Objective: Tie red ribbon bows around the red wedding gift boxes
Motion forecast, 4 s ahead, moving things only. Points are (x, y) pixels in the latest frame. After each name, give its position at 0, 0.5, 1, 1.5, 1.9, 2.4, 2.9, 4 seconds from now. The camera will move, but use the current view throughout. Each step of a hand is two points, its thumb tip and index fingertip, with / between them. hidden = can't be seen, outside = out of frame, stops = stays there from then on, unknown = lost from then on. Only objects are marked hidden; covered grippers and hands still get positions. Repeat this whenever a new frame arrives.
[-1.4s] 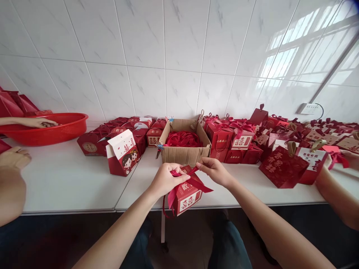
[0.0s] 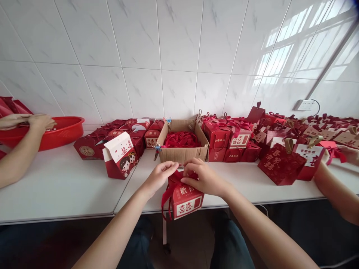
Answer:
red gift box with ribbon bow: (185, 196) (195, 186) (279, 123) (266, 128) (260, 137) (256, 141) stops
left hand: (177, 164)/(180, 168) (170, 187)/(175, 184) (165, 185)/(168, 186) (166, 186)/(166, 188) (165, 186)/(167, 187) (164, 192)/(167, 190) (155, 200)/(165, 188) (155, 196)/(163, 185)
right hand: (185, 177)/(187, 176) (206, 206)/(204, 165) (269, 125)/(306, 116) (251, 131)/(275, 124) (253, 134)/(271, 129) (192, 130)/(188, 125) (178, 139)/(179, 140) unknown

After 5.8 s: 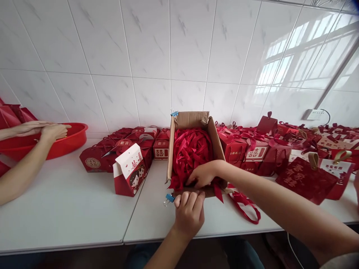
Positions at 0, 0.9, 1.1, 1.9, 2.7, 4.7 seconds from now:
cardboard box of red ribbons: (194, 155) (195, 156) (194, 156) (195, 155) (196, 156) (193, 145)
left hand: (199, 199)/(205, 194) (200, 196)/(204, 194) (200, 196)/(204, 193) (202, 195)/(205, 192) (201, 200)/(205, 195) (192, 148)/(192, 148)
right hand: (197, 184)/(191, 180) (215, 128)/(216, 129) (233, 137)/(232, 139) (240, 174)/(234, 172) (192, 151)/(192, 144) unknown

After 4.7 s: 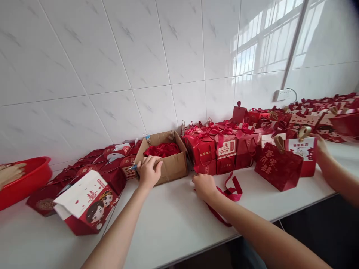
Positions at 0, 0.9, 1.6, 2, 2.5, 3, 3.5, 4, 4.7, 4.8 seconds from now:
short dark red handle strap: hidden hidden hidden hidden (215, 166) (191, 250) outside outside outside outside
red and white gift box with cartoon couple: (87, 203) (87, 203) (87, 203) (87, 203) (87, 203) (87, 203) (87, 203) (87, 203) (167, 241) (166, 244)
small gold metal fastener: hidden outside (244, 249) (258, 247) (277, 243) (205, 260) outside hidden hidden hidden
left hand: (160, 161)/(161, 161) outside (239, 252)/(247, 251) (232, 178)/(229, 177) (215, 162)/(221, 171) (194, 248)/(189, 240) outside (85, 223)/(55, 222) (148, 235)/(148, 221) (149, 239)/(149, 229)

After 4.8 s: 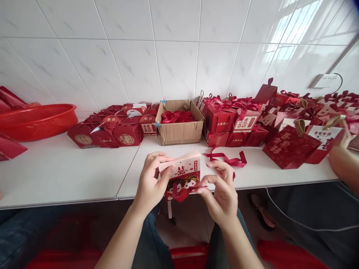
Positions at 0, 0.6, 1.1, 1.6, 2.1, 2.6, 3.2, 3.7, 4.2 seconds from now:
short dark red handle strap: (184, 194) (183, 180) (181, 179) (183, 193) (185, 198) (185, 198) (186, 200) (200, 191) (169, 218)
red and white gift box with cartoon couple: (181, 177) (182, 183) (181, 184) (182, 191) (187, 195) (186, 196) (188, 199) (198, 190) (201, 217)
left hand: (173, 167)/(173, 162) (175, 171)/(172, 169) (177, 174)/(173, 174) (175, 190)/(176, 188) (177, 192)/(178, 191) (178, 192)/(179, 191) (177, 200)/(180, 199) (190, 202)/(184, 200) (146, 219)/(144, 224)
right hand: (198, 186)/(199, 189) (189, 173)/(190, 176) (186, 174)/(186, 177) (185, 193)/(189, 183) (194, 193)/(191, 199) (194, 194)/(189, 200) (192, 195)/(197, 193) (209, 181)/(220, 187) (207, 213)/(220, 212)

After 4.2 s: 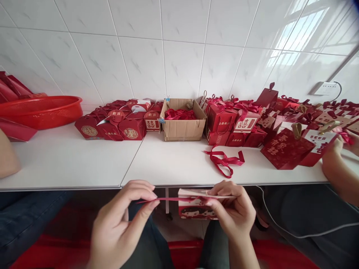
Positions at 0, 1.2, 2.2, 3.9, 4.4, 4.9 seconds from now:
short dark red handle strap: (173, 200) (176, 216) (185, 241) (173, 210) (178, 199) (186, 208)
red and white gift box with cartoon couple: (200, 205) (187, 226) (188, 221) (181, 217) (185, 212) (183, 219)
left hand: (152, 200)/(152, 202) (184, 211)/(194, 214) (189, 230)/(194, 232) unknown
right hand: (206, 198)/(218, 198) (193, 224)/(200, 219) (199, 232)/(209, 229) (182, 211)/(189, 208) (180, 214)/(184, 201) (180, 220)/(183, 210)

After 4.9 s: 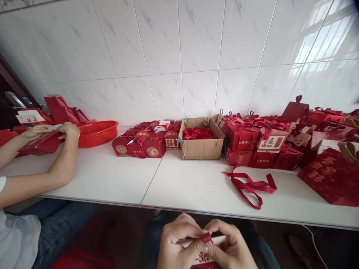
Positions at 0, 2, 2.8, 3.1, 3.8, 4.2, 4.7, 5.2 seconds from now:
cardboard box of red ribbons: (201, 139) (201, 139) (201, 139) (201, 139) (201, 139) (201, 139) (196, 134) (195, 133)
short dark red handle strap: (206, 239) (347, 150) (342, 149) hidden hidden hidden hidden hidden
red and white gift box with cartoon couple: (203, 253) (327, 170) (326, 170) (314, 169) stops
left hand: (210, 241)/(210, 245) (196, 201)/(197, 186) (199, 209)/(206, 198) (198, 219)/(207, 205) (152, 196)/(153, 194) (176, 159)/(179, 152) (190, 155)/(193, 154) (192, 166)/(199, 160)
right hand: (200, 255)/(203, 242) (328, 169)/(351, 172) (320, 176)/outside unknown

